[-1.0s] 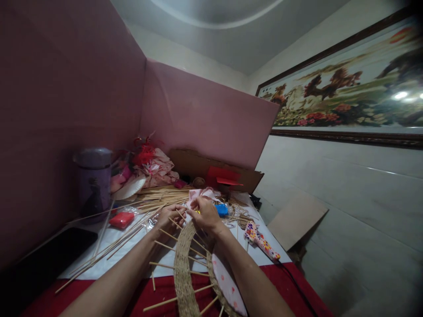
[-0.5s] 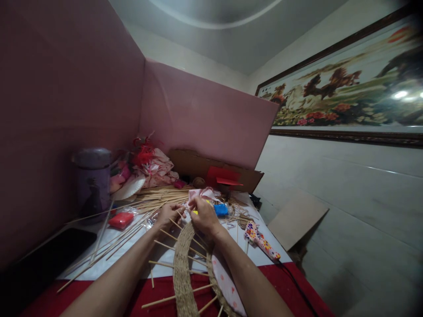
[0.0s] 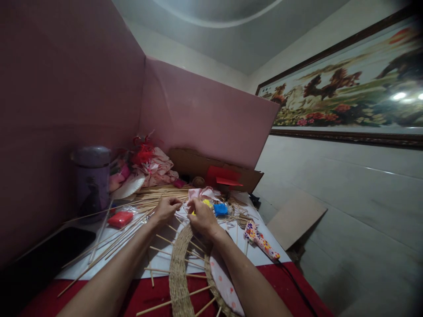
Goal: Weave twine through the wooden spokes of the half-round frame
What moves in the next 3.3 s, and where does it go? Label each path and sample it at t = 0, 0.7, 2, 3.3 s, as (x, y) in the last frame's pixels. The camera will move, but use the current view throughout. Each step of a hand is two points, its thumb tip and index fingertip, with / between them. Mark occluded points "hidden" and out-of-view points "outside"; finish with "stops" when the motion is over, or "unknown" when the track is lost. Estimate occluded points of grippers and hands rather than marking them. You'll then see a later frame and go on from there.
thin twine strand: (184, 203) (189, 208) (196, 199) (189, 206)
right hand: (193, 215)/(188, 207) (191, 209)/(190, 212) (209, 196)/(207, 201) (192, 207)/(191, 208)

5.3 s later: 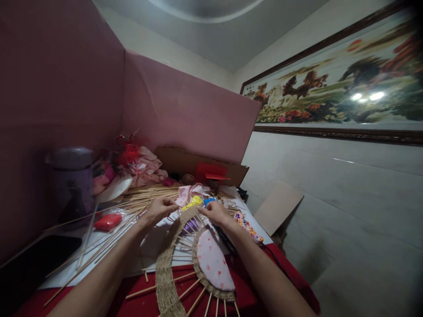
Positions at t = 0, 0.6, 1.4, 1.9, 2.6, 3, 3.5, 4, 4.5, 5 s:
half-round woven frame with wooden spokes: (186, 257) (188, 253) (187, 248) (187, 249) (190, 248) (190, 247) (190, 247) (191, 244) (194, 243) (200, 242)
thin twine strand: (181, 208) (182, 206) (185, 198) (185, 198) (185, 196) (182, 193) (185, 201) (184, 200) (184, 197) (182, 196)
left hand: (182, 206)/(176, 210) (182, 203)/(177, 207) (186, 196)/(184, 197) (185, 198)/(184, 198) (181, 199)/(184, 197) (172, 199)/(184, 194) (183, 203)/(183, 208) (181, 200)/(183, 203) (175, 197)/(185, 198) (178, 199)/(182, 195)
right hand: (198, 208)/(207, 214) (194, 215)/(196, 215) (195, 209)/(198, 194) (195, 209)/(199, 194) (198, 213)/(195, 207) (200, 211)/(196, 205) (199, 211)/(196, 207) (203, 211)/(199, 202) (206, 212)/(203, 207) (211, 211)/(206, 205)

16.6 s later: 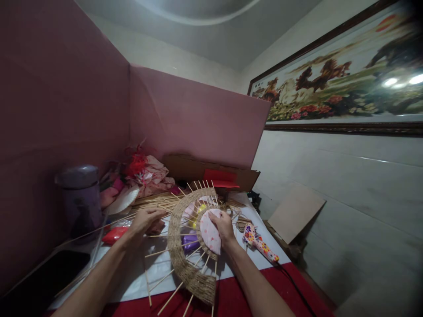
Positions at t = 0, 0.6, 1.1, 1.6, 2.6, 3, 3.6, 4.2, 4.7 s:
half-round woven frame with wooden spokes: (192, 236) (190, 253) (189, 254) (188, 254) (188, 255) stops
thin twine strand: (170, 211) (170, 216) (167, 214) (168, 215) (169, 215) (154, 212) (163, 212) stops
right hand: (209, 214)/(213, 212) (173, 217)/(173, 217) (169, 218)/(171, 218) (169, 215)/(169, 217) (175, 213)/(173, 215) (157, 223)/(155, 221) (170, 214)/(165, 213) stops

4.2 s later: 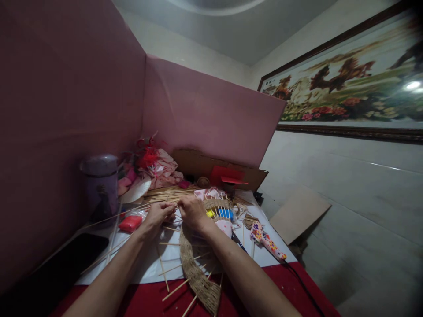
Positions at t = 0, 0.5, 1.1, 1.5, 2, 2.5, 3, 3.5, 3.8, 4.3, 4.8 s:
right hand: (180, 205)/(179, 206) (179, 205)/(180, 205) (179, 207)/(179, 208) (181, 205)/(178, 206) (179, 207)/(180, 208) (182, 201)/(181, 203) (183, 204)/(177, 204) (180, 206)/(178, 208) (178, 205)/(178, 207) (185, 198)/(183, 203) (185, 200)/(177, 200)

